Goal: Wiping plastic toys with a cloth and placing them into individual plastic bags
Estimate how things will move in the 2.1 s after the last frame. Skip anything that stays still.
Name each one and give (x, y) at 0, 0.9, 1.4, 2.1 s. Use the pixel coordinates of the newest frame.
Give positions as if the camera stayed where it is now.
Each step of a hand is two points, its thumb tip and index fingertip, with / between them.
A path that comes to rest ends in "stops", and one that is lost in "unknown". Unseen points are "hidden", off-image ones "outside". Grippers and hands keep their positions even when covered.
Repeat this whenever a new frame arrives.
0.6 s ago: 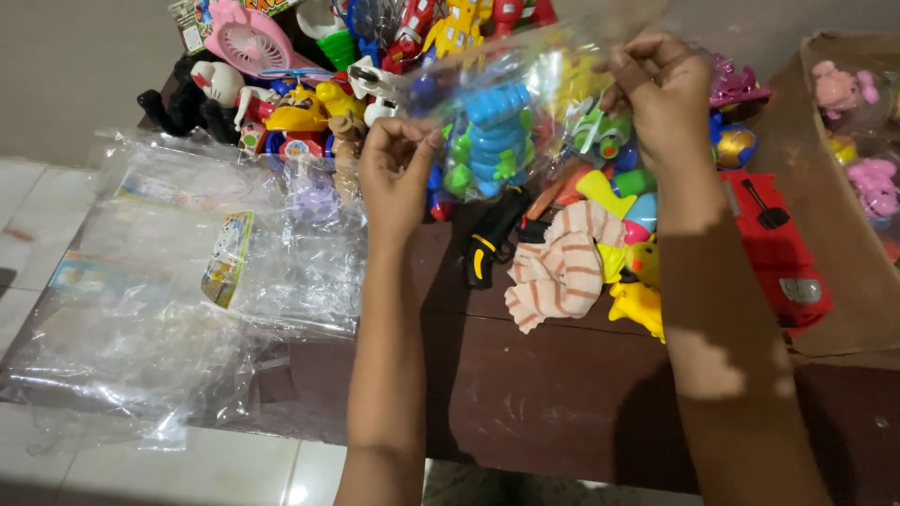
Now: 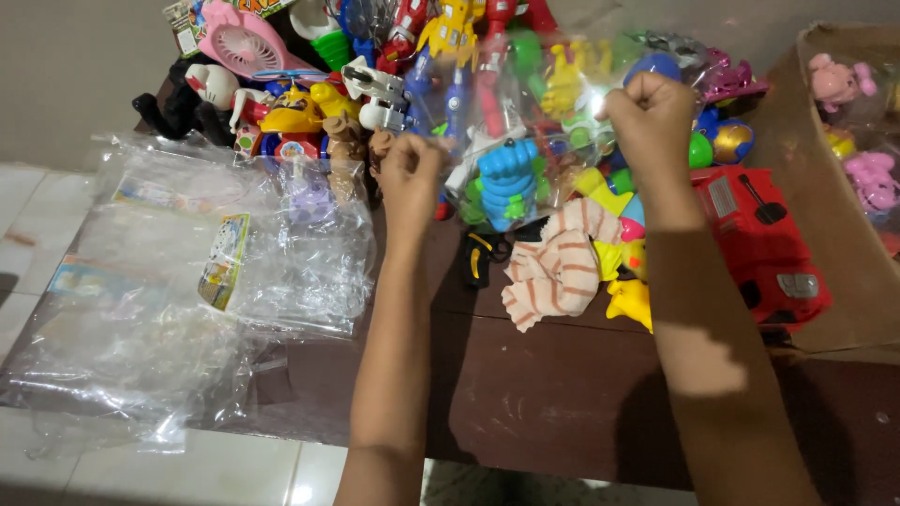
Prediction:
blue and green toy in a clear plastic bag: (508, 176) (496, 176) (484, 159) outside
left hand: (433, 154)/(431, 164) (484, 193)/(443, 126) (445, 143)/(393, 114) (456, 157)/(450, 138)
right hand: (612, 102)/(621, 117) (561, 170)/(572, 157) (565, 163)/(561, 109) outside

